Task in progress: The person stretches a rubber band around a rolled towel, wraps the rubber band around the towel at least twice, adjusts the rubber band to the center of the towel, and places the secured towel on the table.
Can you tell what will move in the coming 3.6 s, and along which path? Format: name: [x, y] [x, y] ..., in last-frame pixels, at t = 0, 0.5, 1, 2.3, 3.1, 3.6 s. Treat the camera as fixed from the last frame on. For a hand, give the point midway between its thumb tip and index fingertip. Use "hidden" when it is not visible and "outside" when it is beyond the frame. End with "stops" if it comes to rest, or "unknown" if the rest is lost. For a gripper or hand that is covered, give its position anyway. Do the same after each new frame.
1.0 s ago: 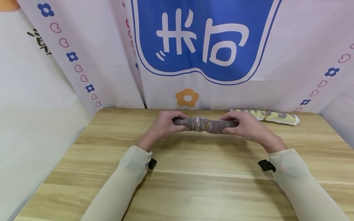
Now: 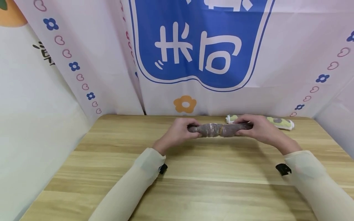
brown rolled towel with rubber band: [220, 130] [236, 128] [249, 126] [261, 130] stops
left hand: [197, 131] [211, 129] [222, 127] [234, 129] stops
right hand: [230, 129] [245, 127] [255, 126] [267, 131] stops

